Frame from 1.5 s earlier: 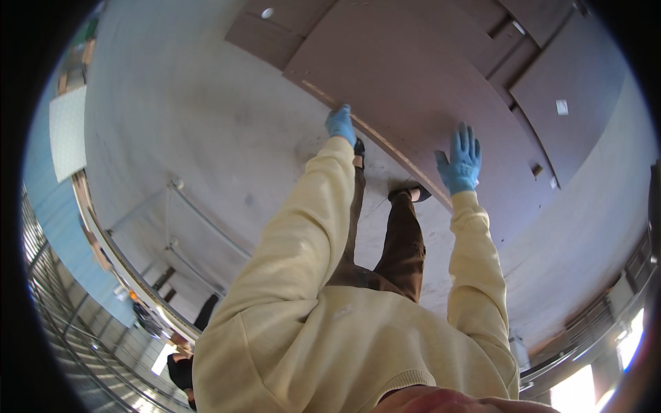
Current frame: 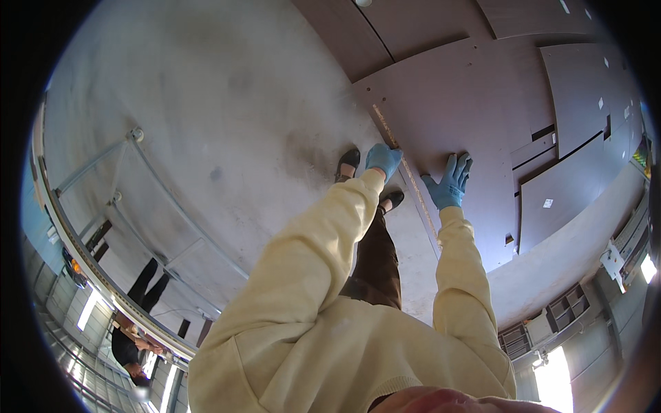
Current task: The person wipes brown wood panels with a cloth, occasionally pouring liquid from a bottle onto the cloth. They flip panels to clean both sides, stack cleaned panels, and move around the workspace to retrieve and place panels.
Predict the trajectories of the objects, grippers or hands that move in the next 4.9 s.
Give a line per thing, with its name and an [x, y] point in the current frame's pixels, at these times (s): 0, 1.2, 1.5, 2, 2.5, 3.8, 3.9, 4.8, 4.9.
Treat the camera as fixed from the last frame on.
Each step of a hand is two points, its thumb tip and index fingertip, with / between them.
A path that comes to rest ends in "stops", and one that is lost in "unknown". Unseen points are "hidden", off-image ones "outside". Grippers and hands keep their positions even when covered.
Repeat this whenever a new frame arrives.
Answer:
long brown wood panel: [454, 139] [474, 145] [466, 154] [466, 148] [477, 172] stops
left hand: [400, 150]/[390, 154] [384, 127]/[380, 125] [379, 123]/[379, 126] [378, 122]/[373, 128] [277, 217]/[278, 220] [131, 12]/[135, 17] outside unknown

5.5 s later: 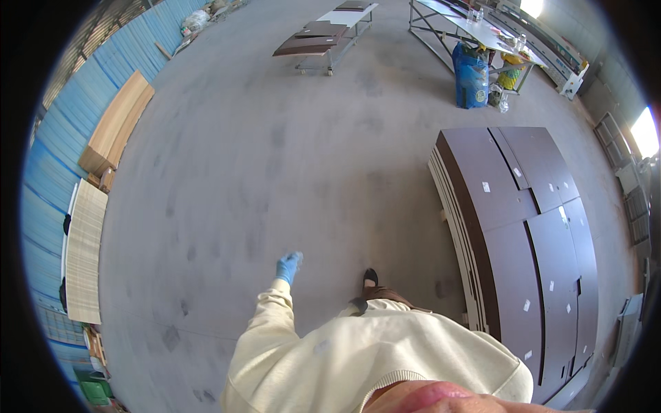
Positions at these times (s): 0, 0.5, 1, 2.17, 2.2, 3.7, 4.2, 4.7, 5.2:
left hand: [298, 254]/[301, 255] [282, 235]/[280, 238] [322, 85]/[324, 88] [359, 33]/[359, 36] [359, 34]/[359, 37] [349, 30]/[350, 33] [347, 35]/[353, 41] [346, 37]/[348, 42] [344, 41]/[343, 45]
right hand: [429, 324]/[434, 327] [395, 158]/[399, 162] [402, 150]/[405, 158] [408, 58]/[411, 63] [409, 57]/[412, 61] [350, 18]/[352, 19] [332, 19]/[332, 22] [306, 27]/[306, 29] [302, 33]/[303, 36]

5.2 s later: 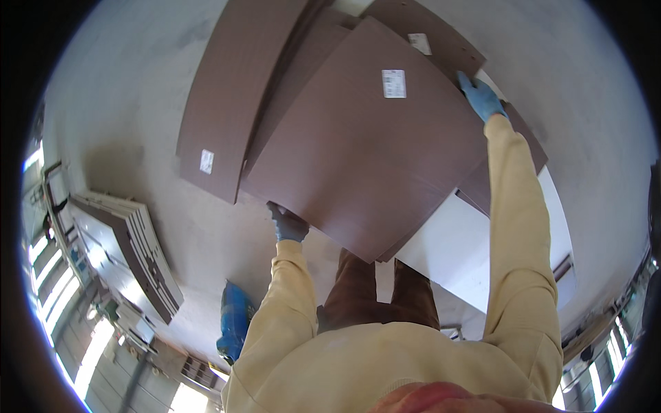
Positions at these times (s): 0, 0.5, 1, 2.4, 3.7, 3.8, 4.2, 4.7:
stack of large brown panels: [367, 145] [365, 143] [378, 177] [496, 302] [500, 296] stops
left hand: [266, 201]/[292, 192] [271, 194]/[293, 180] [274, 218]/[293, 202] [460, 258]/[446, 255] [457, 343]/[453, 315] [414, 351]/[403, 324] [280, 346]/[270, 325] [265, 285]/[261, 273]
right hand: [458, 74]/[467, 83] [464, 72]/[472, 84] [483, 112]/[486, 126] [516, 307]/[506, 305] [501, 287]/[494, 291] [478, 280]/[477, 281] [367, 264]/[372, 264] [357, 193]/[368, 185]

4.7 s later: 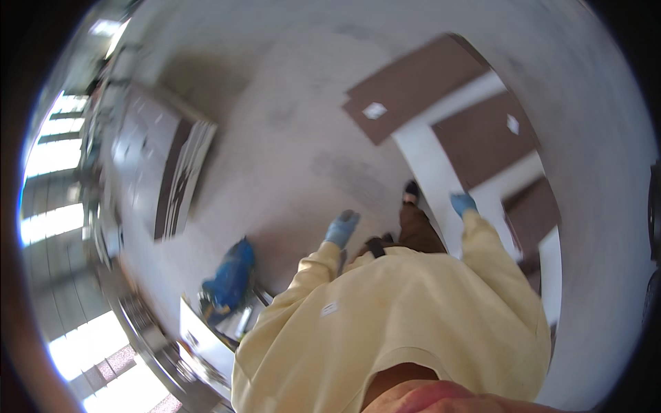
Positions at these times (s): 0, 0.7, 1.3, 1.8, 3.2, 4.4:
stack of small brown panels: [531, 215] [531, 217] [518, 224] [521, 217] [342, 137] [180, 229]
left hand: [359, 220]/[355, 212] [373, 194]/[369, 193] [520, 194]/[512, 183] [521, 201]/[506, 193] [299, 137]/[302, 139] [174, 251]/[186, 249]
right hand: [449, 193]/[453, 195] [498, 213]/[503, 219] [534, 239]/[531, 248] [533, 236]/[523, 237] [385, 140]/[386, 141] [179, 203]/[190, 199]

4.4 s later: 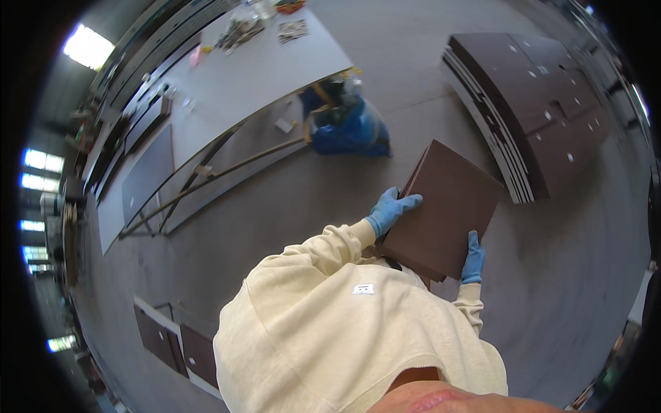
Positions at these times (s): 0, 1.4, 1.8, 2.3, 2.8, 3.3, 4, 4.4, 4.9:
stack of small brown panels: [442, 212] [250, 83] [252, 77] [249, 79] [245, 83] [245, 85] [247, 84] stops
beige cloth: [292, 31] [292, 31] [292, 31] [289, 31] [255, 53] [264, 51] [243, 64] [242, 72] [227, 102]
left hand: [420, 198]/[410, 197] [229, 97]/[233, 105] [210, 104]/[210, 110] [237, 116]/[228, 128] [240, 114]/[231, 124] [241, 111]/[232, 121] [241, 112]/[235, 120] [241, 113]/[235, 123] [212, 117]/[223, 119]
right hand: [473, 232]/[465, 237] [266, 81]/[278, 90] [278, 55]/[287, 57] [297, 36]/[301, 34] [246, 86]/[244, 70] [256, 60]/[259, 53] [242, 82]/[237, 78] [242, 87]/[240, 84] [227, 123]/[219, 117]

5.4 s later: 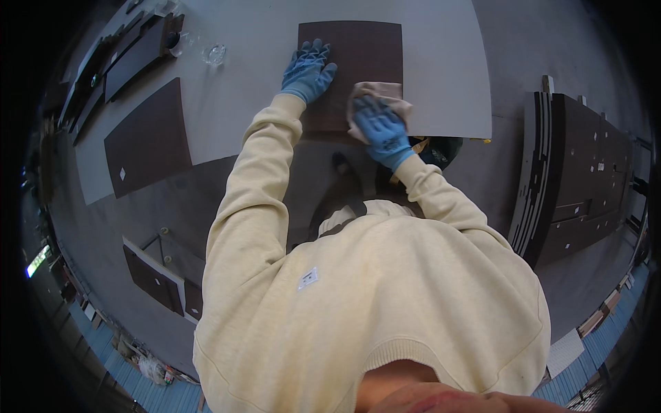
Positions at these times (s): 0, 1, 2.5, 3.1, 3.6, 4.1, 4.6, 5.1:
stack of small brown panels: [350, 80] [325, 95] stops
small brown panel with holes and label: [350, 76] [411, 58] [510, 143] [483, 113] [417, 97] [324, 108] [216, 140] [167, 149]
beige cloth: [378, 108] [487, 100] [537, 93] [473, 56] [409, 68] [431, 54] [279, 187] [274, 164]
left hand: [333, 66]/[326, 43] [370, 64]/[373, 55] [491, 123]/[494, 101] [479, 120]/[478, 89] [366, 96]/[381, 73] [258, 142]/[280, 99] [177, 186]/[187, 157] [147, 187]/[153, 169]
right hand: [365, 128]/[358, 110] [475, 88]/[487, 73] [502, 107]/[516, 80] [468, 77]/[465, 52] [384, 114]/[373, 85] [404, 82]/[397, 55] [305, 201]/[287, 187] [288, 140]/[283, 138]

